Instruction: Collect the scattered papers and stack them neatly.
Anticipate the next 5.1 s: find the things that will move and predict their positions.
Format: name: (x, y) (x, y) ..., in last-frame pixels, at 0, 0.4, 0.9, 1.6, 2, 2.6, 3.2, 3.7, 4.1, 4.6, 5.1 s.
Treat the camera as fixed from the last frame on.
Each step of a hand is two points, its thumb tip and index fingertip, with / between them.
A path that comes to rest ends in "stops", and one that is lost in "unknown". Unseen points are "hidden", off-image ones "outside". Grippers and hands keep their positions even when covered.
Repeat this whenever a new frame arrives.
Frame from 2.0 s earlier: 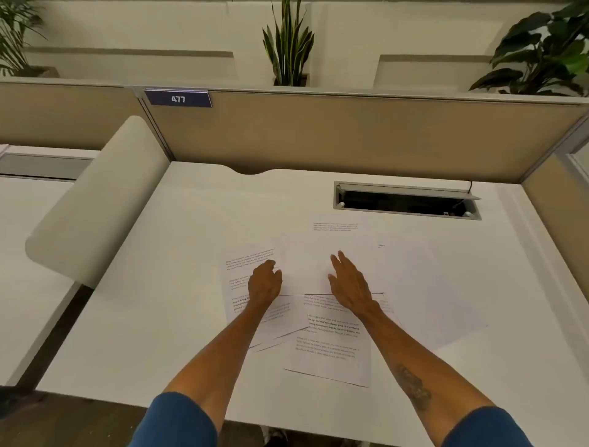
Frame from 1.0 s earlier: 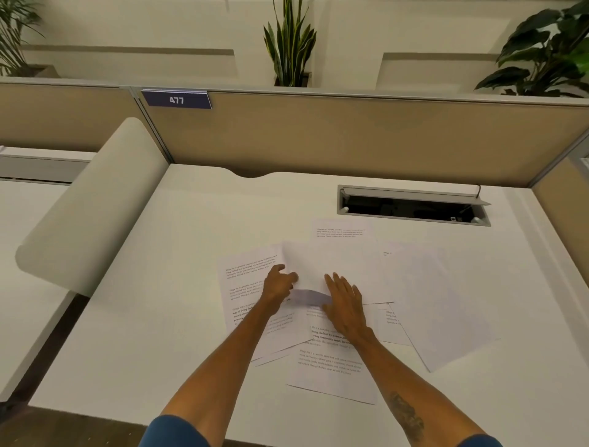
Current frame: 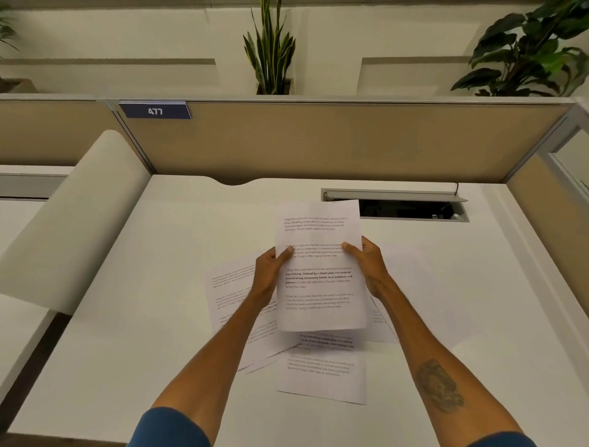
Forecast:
printed white papers: (319, 265) (323, 285) (323, 300) (319, 302) (307, 304) (324, 303) (332, 251) (327, 266) (288, 274) (213, 321) (219, 316)
printed white sheet: (425, 297) (425, 297) (421, 298) (414, 296) (341, 274) (329, 300) hidden hidden hidden hidden hidden
printed white sheet: (244, 309) (244, 309) (244, 309) (244, 309) (244, 309) (244, 309) (244, 309) (244, 309) (244, 309) (266, 300) (264, 300)
left hand: (293, 251)/(294, 251) (301, 270)/(303, 271) (298, 283)/(299, 281) (294, 287)/(295, 284) (291, 287)/(294, 282) (303, 285)/(302, 278) (303, 256)/(305, 247) (305, 268)/(303, 260) (266, 271)/(262, 265) (195, 321)/(193, 316) (202, 314)/(200, 310)
right hand: (344, 244)/(343, 240) (367, 274)/(372, 266) (379, 303)/(391, 283) (381, 294)/(379, 298) (349, 249)/(345, 250) (358, 285)/(355, 287) (355, 256)/(358, 247) (341, 276)/(344, 267) (305, 267)/(306, 260) (274, 302)/(288, 284) (266, 303)/(280, 285)

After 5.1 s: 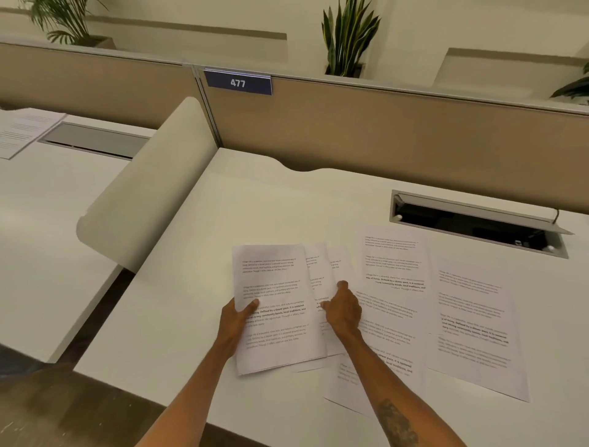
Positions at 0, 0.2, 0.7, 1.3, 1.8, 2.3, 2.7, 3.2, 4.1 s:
printed white papers: (276, 307) (283, 306) (297, 301) (313, 300) (363, 334) (376, 340) (359, 320) (316, 314) (314, 310)
printed white sheet: (340, 265) (340, 265) (340, 265) (340, 265) (340, 265) (340, 265) (340, 265) (333, 307) (334, 303)
printed white sheet: (379, 350) (379, 350) (379, 350) (379, 350) (379, 350) outside (435, 443) hidden hidden
left hand: (259, 301)/(256, 296) (264, 299)/(259, 293) (281, 300)/(265, 289) (287, 284)/(274, 279) (342, 319)/(335, 311) (362, 323)/(353, 314) (336, 306)/(324, 291) (297, 304)/(294, 299) (302, 298)/(294, 290)
right hand: (323, 302)/(339, 287) (322, 294)/(338, 283) (325, 299)/(337, 279) (340, 296)/(342, 288) (396, 335)/(397, 337) (400, 338)/(408, 330) (390, 319)/(400, 305) (342, 297)/(344, 286) (339, 298)/(343, 284)

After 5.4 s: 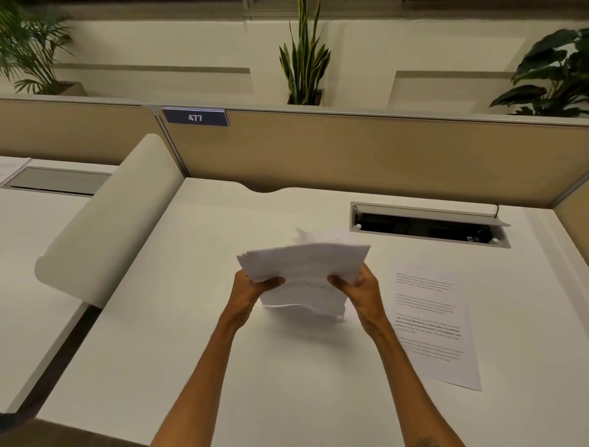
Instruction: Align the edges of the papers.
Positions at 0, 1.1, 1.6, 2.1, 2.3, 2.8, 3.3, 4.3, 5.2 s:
printed white papers: (305, 277) (281, 293) (278, 295) (304, 306) (312, 313) (337, 310) (343, 307) (334, 306) (361, 289)
printed white sheet: (327, 237) (340, 275) (337, 275) (388, 264) (368, 279) (337, 304) hidden hidden hidden
printed white sheet: (433, 323) (433, 323) (433, 323) (433, 323) (433, 323) (433, 323) (432, 319) (397, 297) (366, 289)
left hand: (286, 285)/(278, 265) (266, 300)/(266, 293) (264, 299)/(263, 292) (289, 306)/(286, 296) (305, 305)/(302, 297) (323, 296)/(321, 289) (328, 294)/(324, 288) (329, 298)/(327, 291) (338, 276)/(343, 274)
right hand: (328, 281)/(335, 260) (353, 278)/(372, 268) (352, 279)/(358, 276) (406, 279)/(417, 267) (387, 294)/(395, 281) (360, 309)/(369, 302) (432, 328)/(467, 323) (421, 285)/(419, 275) (394, 286)/(398, 276)

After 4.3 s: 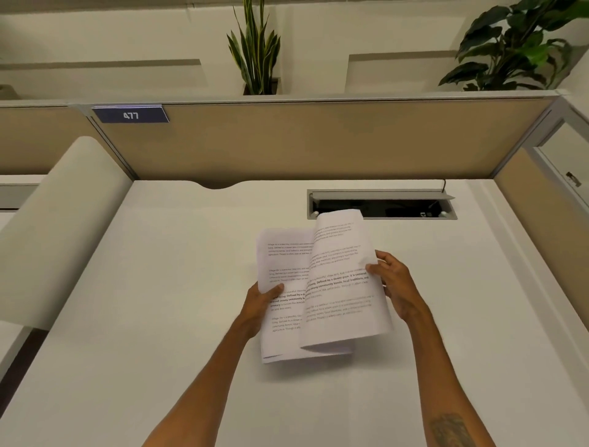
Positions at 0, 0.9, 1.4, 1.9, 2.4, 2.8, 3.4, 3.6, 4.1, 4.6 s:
printed white papers: (290, 295) (312, 275) (324, 273) (321, 274) (324, 265) (327, 268) (287, 234) (300, 238) (329, 266) (321, 277)
printed white sheet: (342, 279) (311, 274) hidden hidden hidden hidden hidden hidden hidden hidden
left hand: (284, 288)/(284, 281) (288, 265)/(294, 262) (301, 277)/(301, 260) (302, 274)/(303, 263) (303, 275)/(305, 270) (305, 279)/(305, 266) (279, 251)/(275, 237) (295, 256)/(287, 243) (271, 255)/(275, 249) (289, 293)/(285, 279)
right hand: (367, 265)/(366, 254) (344, 268)/(348, 258) (342, 275)/(347, 258) (341, 277)/(340, 273) (341, 277)/(340, 272) (343, 279)/(342, 275) (349, 272)/(346, 260) (328, 272)/(333, 254) (365, 284)/(362, 270) (351, 295)/(354, 284)

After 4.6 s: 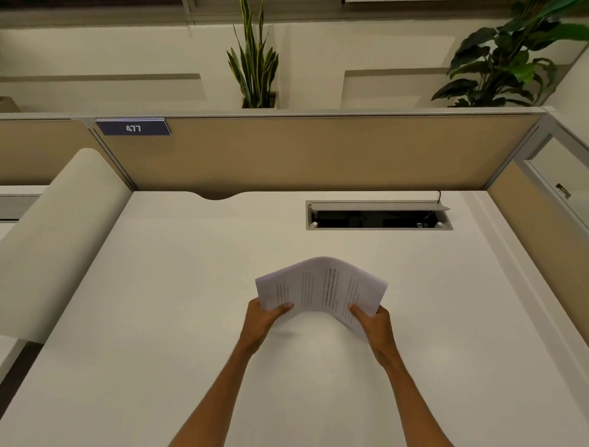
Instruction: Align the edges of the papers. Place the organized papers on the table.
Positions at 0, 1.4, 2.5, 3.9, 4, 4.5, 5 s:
printed white papers: (321, 288) (316, 295) (311, 269) (306, 292) (306, 302) (304, 312) (301, 311)
left hand: (290, 305)/(285, 290) (274, 291)/(274, 284) (292, 268)/(293, 261) (293, 296)/(291, 289) (293, 301)/(291, 294) (269, 300)/(270, 314) (264, 304)/(271, 306)
right hand: (351, 306)/(354, 295) (352, 301)/(348, 294) (360, 298)/(357, 283) (333, 293)/(334, 288) (330, 298)/(330, 296) (327, 305)/(330, 304) (339, 311)/(329, 304)

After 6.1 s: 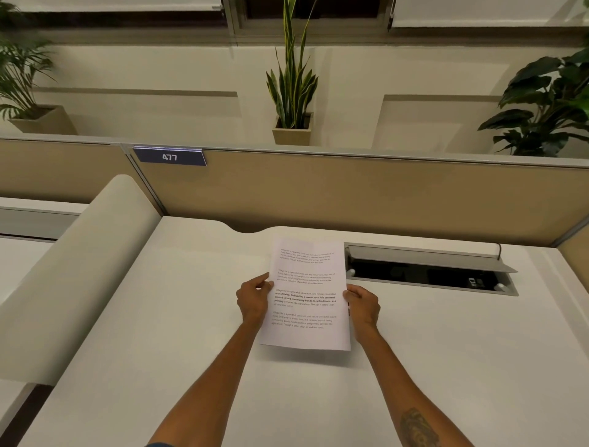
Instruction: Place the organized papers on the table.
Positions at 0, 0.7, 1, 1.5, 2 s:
printed white papers: (307, 293) (306, 277) stops
left hand: (270, 283)/(267, 277) (276, 267)/(271, 264) stops
right hand: (346, 295)/(342, 289) (340, 277)/(338, 274) stops

